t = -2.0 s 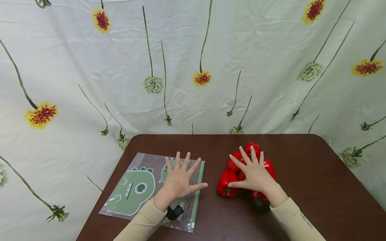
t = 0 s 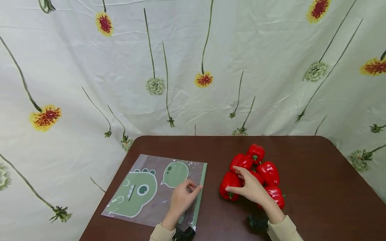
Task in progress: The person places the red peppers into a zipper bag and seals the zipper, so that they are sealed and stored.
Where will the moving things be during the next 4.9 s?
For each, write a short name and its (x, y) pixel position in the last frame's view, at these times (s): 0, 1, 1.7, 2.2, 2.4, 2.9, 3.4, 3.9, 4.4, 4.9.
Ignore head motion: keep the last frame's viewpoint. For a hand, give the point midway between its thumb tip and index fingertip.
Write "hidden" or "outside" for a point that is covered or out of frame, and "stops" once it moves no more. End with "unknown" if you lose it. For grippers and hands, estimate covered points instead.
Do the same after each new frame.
clear zipper bag with green cartoon print: (156, 193) (156, 193) (156, 192) (161, 187) (163, 185) (168, 181) (169, 179) (171, 177) stops
red bell pepper: (230, 186) (225, 189) (222, 190) (222, 182) (222, 177) (220, 170) (216, 166) (213, 162) stops
left hand: (192, 186) (191, 194) (190, 190) (189, 181) (190, 177) (193, 171) (194, 168) (194, 165) (194, 165) (191, 163)
right hand: (222, 176) (215, 184) (212, 183) (214, 176) (214, 172) (214, 166) (213, 162) (210, 158) stops

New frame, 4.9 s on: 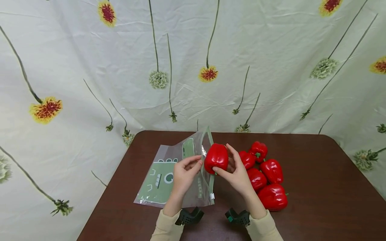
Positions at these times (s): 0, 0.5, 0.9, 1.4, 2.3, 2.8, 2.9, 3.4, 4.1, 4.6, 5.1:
red bell pepper: (216, 159) (214, 158) (213, 158) (194, 174) hidden hidden hidden hidden hidden hidden hidden
left hand: (194, 160) (193, 158) (191, 157) stops
right hand: (213, 156) (212, 158) (211, 157) (213, 157) (234, 152) (235, 153) (235, 154) (238, 155) (243, 157) stops

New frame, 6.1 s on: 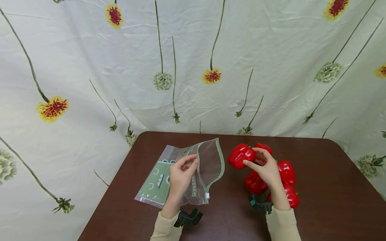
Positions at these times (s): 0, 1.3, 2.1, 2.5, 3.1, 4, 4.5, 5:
red bell pepper: (242, 156) (219, 162) (214, 164) (199, 169) stops
right hand: (242, 154) (220, 159) (214, 161) (215, 161) (232, 158) (244, 161) (248, 165) (247, 169)

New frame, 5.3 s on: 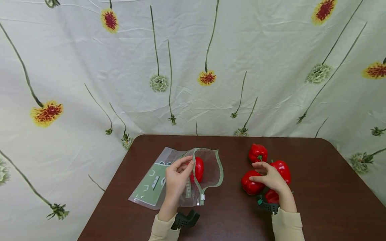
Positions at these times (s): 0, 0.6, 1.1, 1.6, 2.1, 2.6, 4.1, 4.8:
red bell pepper: (253, 183) (252, 183) (246, 179) (241, 180) (240, 181) (238, 172) (211, 172) (197, 184)
right hand: (243, 170) (242, 170) (237, 168) (231, 170) (232, 170) (234, 161) (209, 164) (201, 169)

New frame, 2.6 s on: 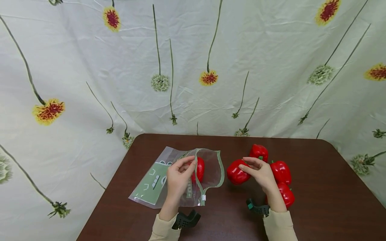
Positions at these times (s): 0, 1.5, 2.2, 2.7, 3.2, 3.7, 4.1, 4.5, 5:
red bell pepper: (239, 172) (212, 172) (198, 184) stops
right hand: (234, 162) (210, 164) (202, 169) (217, 161) (239, 156) (259, 158) (271, 157) (273, 163) (273, 169)

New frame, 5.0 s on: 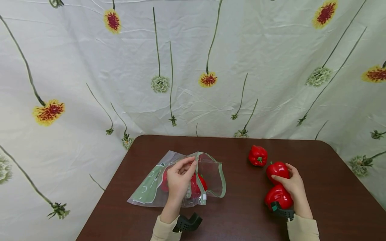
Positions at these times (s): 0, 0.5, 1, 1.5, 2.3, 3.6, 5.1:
red bell pepper: (278, 173) (279, 169) (274, 163) (260, 161) (235, 166) (202, 180) (202, 180)
right hand: (272, 169) (274, 165) (269, 158) (257, 157) (231, 164) (211, 170) (250, 163)

